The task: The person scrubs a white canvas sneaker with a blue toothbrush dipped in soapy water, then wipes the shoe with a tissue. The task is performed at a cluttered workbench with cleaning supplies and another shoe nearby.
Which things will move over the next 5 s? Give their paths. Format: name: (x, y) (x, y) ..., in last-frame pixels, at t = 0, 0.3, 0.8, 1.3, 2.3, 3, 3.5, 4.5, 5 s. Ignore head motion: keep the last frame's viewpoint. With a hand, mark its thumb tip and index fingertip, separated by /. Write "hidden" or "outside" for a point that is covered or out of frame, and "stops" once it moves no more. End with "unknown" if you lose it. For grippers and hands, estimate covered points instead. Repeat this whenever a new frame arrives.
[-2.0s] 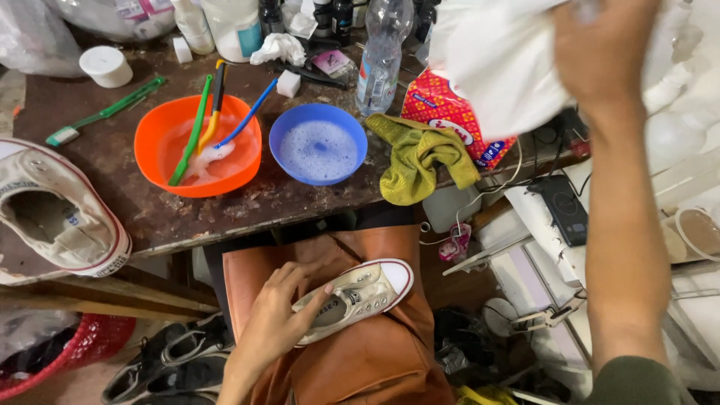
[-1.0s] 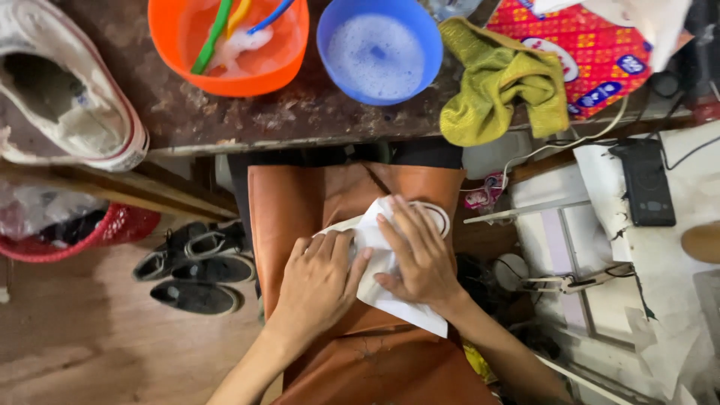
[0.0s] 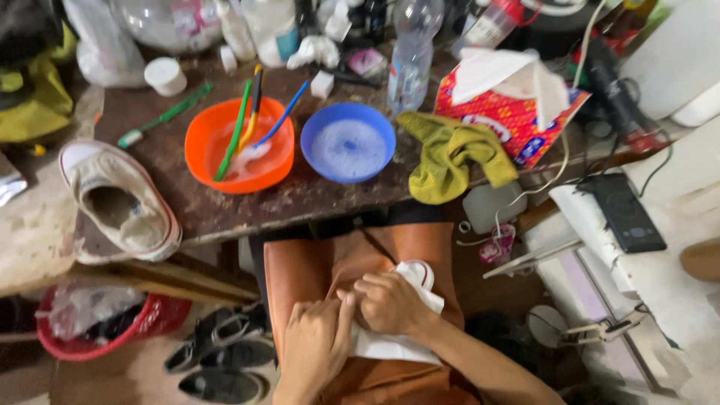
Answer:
white canvas sneaker with red stripe: (382, 296) (384, 294) (374, 296) (380, 279) (390, 246) (395, 283) (396, 258) (351, 232) (344, 229)
white paper tissue: (391, 332) (387, 338) (393, 317) (378, 307) (401, 258) (393, 308) (402, 271) (353, 256) (347, 260)
left hand: (351, 305)/(347, 320) (370, 315)/(351, 326) (388, 309)/(366, 294) (335, 302)/(357, 289) (410, 259)/(372, 242) (352, 389)/(359, 272) (306, 372)/(342, 254) (259, 313)/(303, 229) (237, 317)/(296, 225)
right hand: (343, 295)/(371, 309) (347, 306)/(353, 288) (415, 268)/(429, 259) (416, 262)/(429, 240) (340, 326)/(342, 262) (371, 332)/(362, 315) (371, 316)/(345, 270) (361, 322)/(390, 239) (352, 322)/(392, 232)

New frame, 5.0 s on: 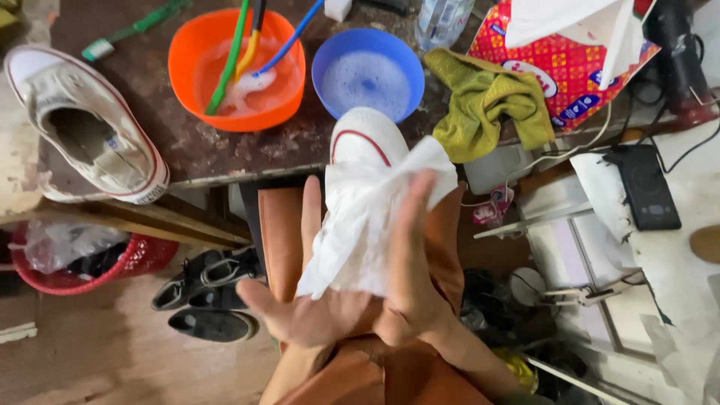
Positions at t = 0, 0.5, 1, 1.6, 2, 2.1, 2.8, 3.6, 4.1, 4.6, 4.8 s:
white canvas sneaker with red stripe: (367, 186) (392, 197) (398, 220) (410, 240) (406, 249) (402, 246) (365, 209) (359, 194) (369, 208) (371, 197) (343, 207)
white paper tissue: (369, 223) (392, 242) (395, 252) (391, 278) (376, 283) (372, 280) (355, 244) (346, 228) (359, 242) (363, 237) (359, 230)
left hand: (241, 280)/(308, 177) (261, 293)/(349, 190) (310, 327)/(364, 218) (354, 384)/(362, 231) (344, 340)/(347, 223) (341, 335)/(342, 219) (296, 281)/(316, 180) (262, 263)/(307, 181) (303, 318)/(317, 190) (315, 330)/(315, 195) (308, 329)/(305, 204)
right hand: (371, 291)/(424, 194) (476, 317)/(529, 196) (424, 229)/(483, 171) (469, 267)/(447, 209) (434, 281)/(420, 224) (420, 277)/(413, 215) (385, 226)/(378, 185) (401, 212)/(384, 175) (385, 210)/(393, 195) (384, 208)/(395, 176) (358, 278)/(409, 182)

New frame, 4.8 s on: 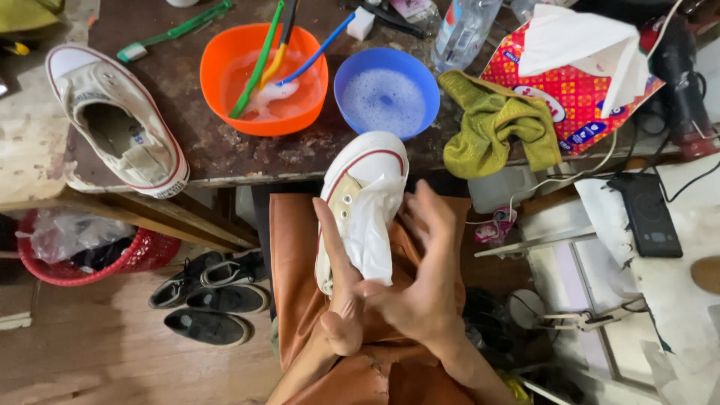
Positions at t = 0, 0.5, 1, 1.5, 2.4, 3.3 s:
white canvas sneaker with red stripe: (358, 208) (354, 214) (377, 211) (372, 208) (373, 213) (419, 215)
white paper tissue: (371, 231) (372, 236) (368, 242) (346, 252) (339, 297) (367, 275)
left hand: (320, 320)/(319, 204) (334, 322)/(306, 205) (326, 300)/(316, 199) (281, 288)/(311, 190) (293, 286)/(327, 190) (322, 255)/(316, 232)
right hand: (367, 277)/(420, 189) (370, 245)/(372, 220) (414, 240)/(421, 201) (343, 291)/(353, 265) (342, 319)/(340, 287) (456, 212)/(449, 197)

